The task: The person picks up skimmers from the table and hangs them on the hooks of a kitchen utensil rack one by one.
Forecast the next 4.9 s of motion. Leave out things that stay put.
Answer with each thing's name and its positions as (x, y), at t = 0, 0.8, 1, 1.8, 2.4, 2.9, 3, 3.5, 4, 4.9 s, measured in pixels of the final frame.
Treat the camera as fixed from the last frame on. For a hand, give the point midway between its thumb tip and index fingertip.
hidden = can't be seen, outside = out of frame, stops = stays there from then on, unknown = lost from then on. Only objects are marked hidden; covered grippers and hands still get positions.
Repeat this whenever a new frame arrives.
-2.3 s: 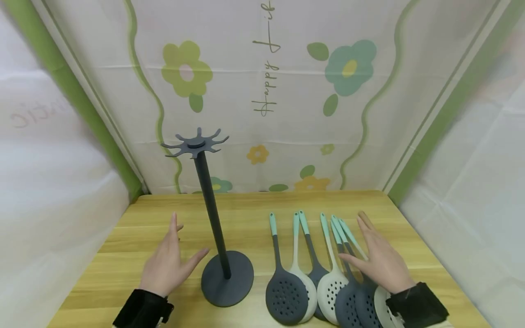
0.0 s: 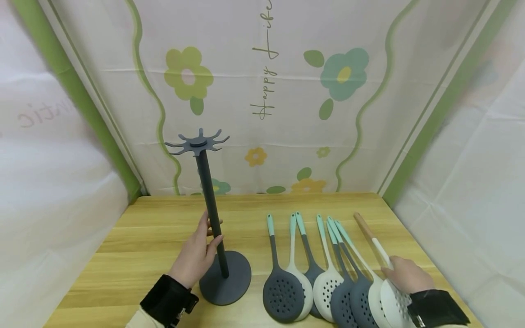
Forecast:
dark gray utensil rack: (212, 211) (213, 211) (213, 211) (212, 210) (212, 210) (213, 211) (213, 211) (216, 211) (218, 211) (222, 211)
white skimmer with wooden handle: (386, 258) (384, 256) (383, 254) (372, 245) (364, 240) (358, 236) (356, 235) (347, 231) (339, 228) (323, 222)
left hand: (215, 223) (217, 229) (217, 229) (217, 229) (218, 228) (220, 229) (221, 229) (223, 229) (224, 228) (228, 229)
right hand: (389, 273) (389, 269) (388, 265) (378, 254) (372, 251) (365, 247) (363, 246) (355, 243) (347, 239) (331, 235)

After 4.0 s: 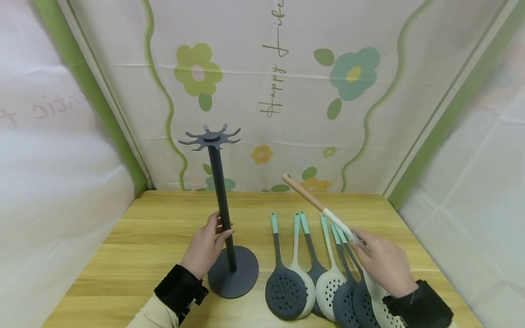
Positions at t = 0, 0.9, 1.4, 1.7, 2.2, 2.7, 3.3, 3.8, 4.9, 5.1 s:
white skimmer with wooden handle: (344, 228) (328, 221) (322, 220) (317, 217) (303, 211) (299, 206) (286, 204) (279, 207) (261, 206) (260, 206)
right hand: (351, 239) (335, 234) (328, 234) (321, 232) (305, 227) (301, 222) (291, 222) (280, 225) (259, 224) (258, 224)

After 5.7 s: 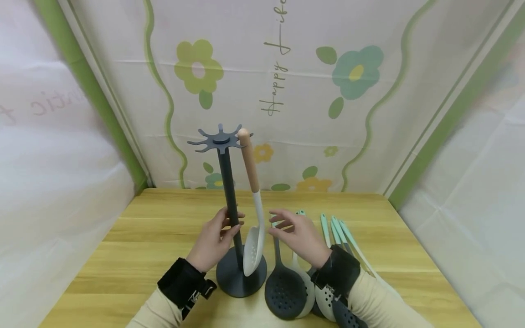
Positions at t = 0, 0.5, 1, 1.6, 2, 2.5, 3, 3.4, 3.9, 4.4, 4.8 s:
right hand: (267, 223) (280, 225) (289, 228) (304, 234) (312, 238) (323, 244) (336, 247) (351, 250) (361, 254) (365, 260) (366, 265)

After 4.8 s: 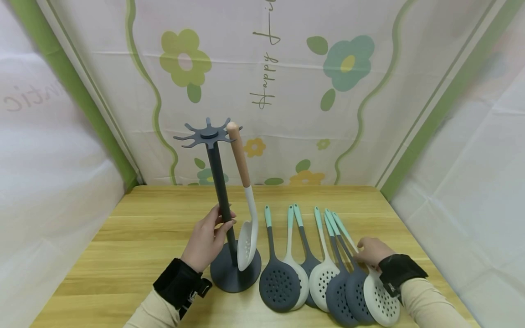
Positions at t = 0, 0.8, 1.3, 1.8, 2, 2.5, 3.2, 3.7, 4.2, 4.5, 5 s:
white skimmer with mint handle: (361, 255) (361, 254) (354, 245) (349, 236) (347, 234) (342, 229) (331, 225) (326, 225) (323, 226) (317, 224) (303, 222)
right hand: (359, 256) (361, 256) (355, 248) (350, 241) (348, 238) (343, 234) (335, 230) (329, 230) (324, 229) (320, 228) (309, 225)

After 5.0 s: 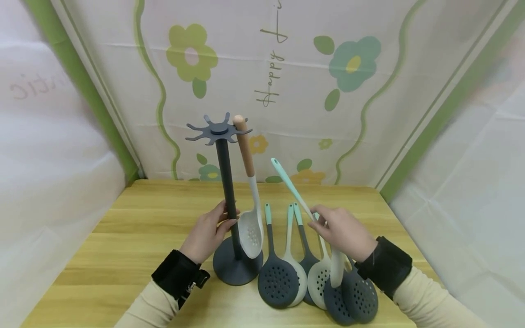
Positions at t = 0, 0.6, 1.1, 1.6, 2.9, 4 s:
white skimmer with mint handle: (310, 214) (305, 210) (301, 204) (296, 195) (283, 196) (261, 198)
right hand: (310, 223) (304, 221) (299, 214) (295, 206) (282, 207) (261, 212)

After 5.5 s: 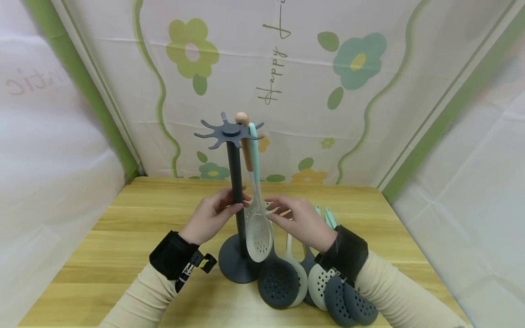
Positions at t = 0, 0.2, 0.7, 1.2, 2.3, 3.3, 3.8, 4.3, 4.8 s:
right hand: (265, 210) (268, 211) (282, 213) (294, 216) (315, 223) (336, 232) (343, 241) (344, 248) (344, 251)

